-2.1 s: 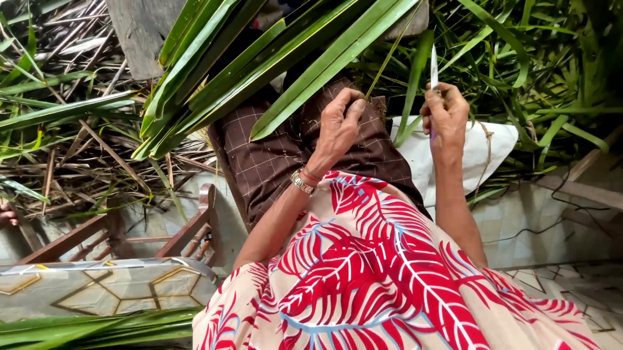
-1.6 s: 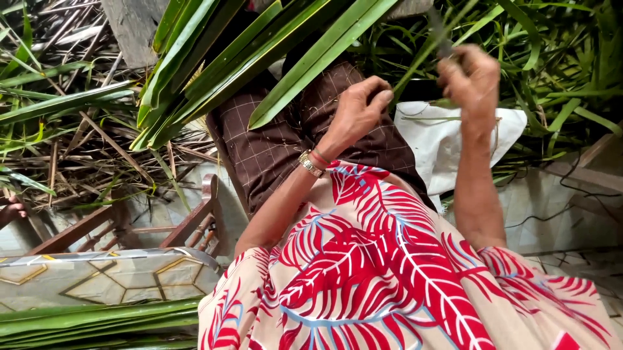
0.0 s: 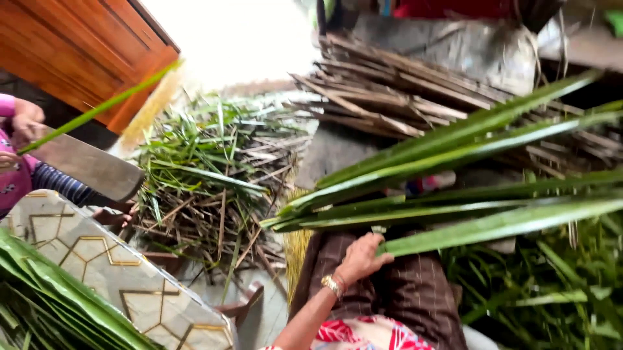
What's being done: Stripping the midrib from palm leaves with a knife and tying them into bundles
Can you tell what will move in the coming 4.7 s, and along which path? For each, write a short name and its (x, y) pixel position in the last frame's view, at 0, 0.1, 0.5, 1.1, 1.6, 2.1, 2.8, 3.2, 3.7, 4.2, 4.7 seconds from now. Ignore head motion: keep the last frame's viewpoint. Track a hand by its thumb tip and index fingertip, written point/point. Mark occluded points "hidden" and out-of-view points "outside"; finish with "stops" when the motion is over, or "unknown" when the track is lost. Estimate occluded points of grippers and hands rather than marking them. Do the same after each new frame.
purple-handled knife: hidden hidden (532, 307) (468, 286) (450, 283) (450, 293) (442, 301) (446, 304) (447, 312) (444, 300) (452, 285)
palm leaf with yellow midrib: (506, 226) (513, 224) (522, 245) (533, 255) (529, 271) (547, 286) (529, 284) (535, 281) (540, 282) (511, 258) (542, 276)
left hand: (392, 258)/(382, 241) (395, 260)/(384, 241) (403, 272)/(397, 257) (408, 286)/(407, 271) (414, 266)/(413, 275) (417, 280)/(415, 279) (422, 275)/(416, 280) (424, 276)/(418, 281) (422, 277)/(417, 283) (424, 276)/(419, 275) (427, 285)/(422, 284)

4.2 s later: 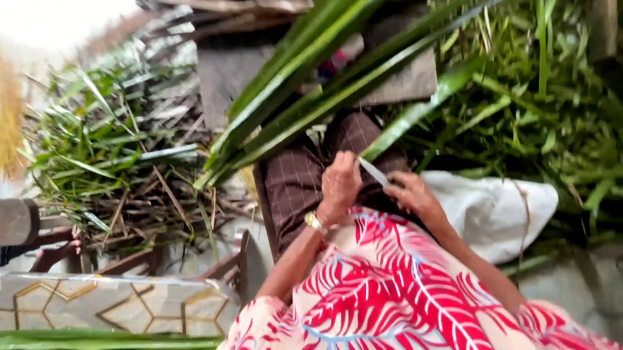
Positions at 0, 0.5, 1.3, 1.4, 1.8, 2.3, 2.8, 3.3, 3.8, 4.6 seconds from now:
purple-handled knife: (382, 179) (386, 160) (560, 162) (565, 170) (469, 160) (457, 154) (461, 150) (461, 152) (462, 146) (418, 164)
palm leaf with yellow midrib: (421, 109) (449, 114) (439, 140) (441, 151) (430, 119) (465, 121) (459, 115) (432, 103) (429, 109) (452, 96)
green palm leaf strip: hidden hidden hidden hidden hidden (479, 126) (480, 122) (460, 140) (479, 133) hidden
left hand: (359, 165)/(355, 167) (364, 173)/(359, 174) (299, 159)/(297, 164) (294, 149)/(294, 155) (406, 145)/(407, 145) (428, 145)/(427, 145) (426, 148)/(425, 149) (424, 129)/(428, 133) (410, 137)/(411, 135) (409, 149)/(411, 152)
right hand: (391, 190)/(385, 189) (392, 170)/(394, 167) (559, 157)/(561, 150) (565, 163)/(567, 161) (465, 161)/(456, 156) (439, 141)/(447, 148) (438, 139)/(449, 151) (445, 148)/(460, 153) (457, 147)/(479, 146) (415, 158)/(415, 143)

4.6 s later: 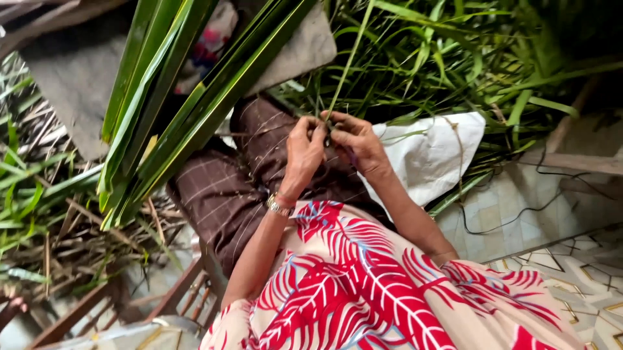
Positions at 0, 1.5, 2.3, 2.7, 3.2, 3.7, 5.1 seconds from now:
purple-handled knife: (336, 138) (323, 121) (387, 84) (404, 81) (400, 99) (393, 92) (350, 119)
palm leaf with yellow midrib: (352, 53) (345, 36) (355, 95) (371, 82) (385, 86) (377, 88) (349, 90)
left hand: (323, 125)/(326, 127) (314, 123)/(322, 129) (293, 174)/(293, 186) (275, 190)/(299, 159) (209, 188)/(229, 194) (345, 159)/(333, 139) (322, 131)/(329, 133)
right hand: (331, 133)/(328, 114) (323, 122)/(322, 104) (388, 50)/(385, 40) (411, 46)/(409, 52) (410, 56)/(409, 62) (400, 49)/(399, 61) (344, 112)/(338, 100)

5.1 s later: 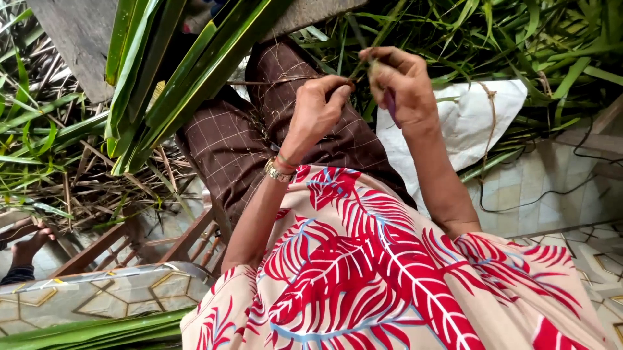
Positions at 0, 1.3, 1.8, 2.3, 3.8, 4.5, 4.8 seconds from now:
purple-handled knife: (378, 76) (366, 82) (396, 74) (370, 91) (377, 90) (345, 99) (425, 68)
palm leaf with yellow midrib: (382, 39) (366, 51) (368, 66) (354, 78) (332, 111) (317, 101) (345, 83)
left hand: (344, 88)/(352, 91) (335, 97)/(336, 104) (309, 136)/(310, 143) (336, 97)/(335, 102) (318, 124)/(319, 131) (311, 108)/(315, 113) (298, 125)/(299, 126)
right hand: (372, 66)/(367, 51) (357, 72)/(355, 63) (396, 36)/(395, 26) (367, 66)/(366, 57) (374, 63)/(370, 56) (347, 99)/(346, 75) (417, 37)/(414, 18)

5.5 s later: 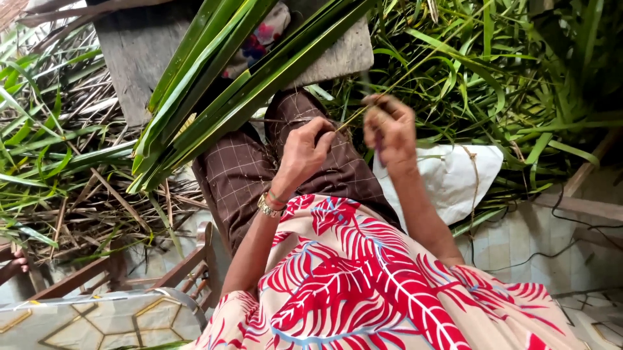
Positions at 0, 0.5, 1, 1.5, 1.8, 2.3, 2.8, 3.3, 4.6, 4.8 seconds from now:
purple-handled knife: (373, 119) (374, 125) (348, 136) (416, 116) (348, 140) (397, 119) (403, 120) (371, 121) (366, 130) (369, 122)
palm leaf with yellow midrib: (409, 70) (402, 77) (392, 90) (388, 102) (400, 89) (393, 94) (386, 93) (386, 94) (376, 101) (368, 102)
left hand: (333, 134)/(335, 134) (336, 136)/(340, 139) (333, 140)/(332, 141) (307, 156)/(306, 157) (328, 144)/(329, 144) (307, 158)/(310, 159) (300, 154)/(302, 156) (317, 153)/(316, 160) (292, 162)/(294, 165) (279, 169)/(279, 172)
right hand: (369, 111)/(367, 99) (368, 120)/(368, 108) (348, 136)/(347, 126) (417, 86)/(413, 81) (350, 139)/(348, 127) (397, 98)/(392, 91) (395, 103)/(391, 90) (365, 119)/(362, 113) (360, 121)/(360, 114) (366, 114)/(365, 109)

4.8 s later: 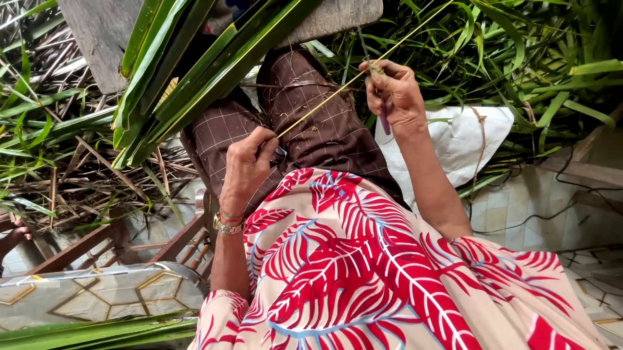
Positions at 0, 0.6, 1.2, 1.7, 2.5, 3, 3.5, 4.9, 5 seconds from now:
purple-handled knife: (376, 86) (409, 77) (329, 115) (392, 86) (382, 105) (401, 87) (431, 80) (344, 103) (346, 99)
palm leaf with yellow midrib: (375, 63) (350, 80) (382, 66) (348, 89) (354, 91) (325, 104) (313, 106) (230, 102) (229, 125)
left hand: (274, 142)/(275, 145) (219, 162)/(219, 165) (318, 119)/(322, 121) (274, 146)/(278, 149) (275, 146)/(277, 150) (232, 164)/(232, 166) (181, 171)/(181, 174) (316, 89)/(314, 88) (317, 95)/(315, 93)
right hand: (373, 76)/(371, 71) (408, 53)/(409, 55) (328, 119)/(326, 103) (389, 64)/(382, 56) (372, 84)/(368, 77) (395, 65)/(390, 63) (430, 51)/(421, 49) (339, 98)/(332, 82) (342, 93)/(335, 81)

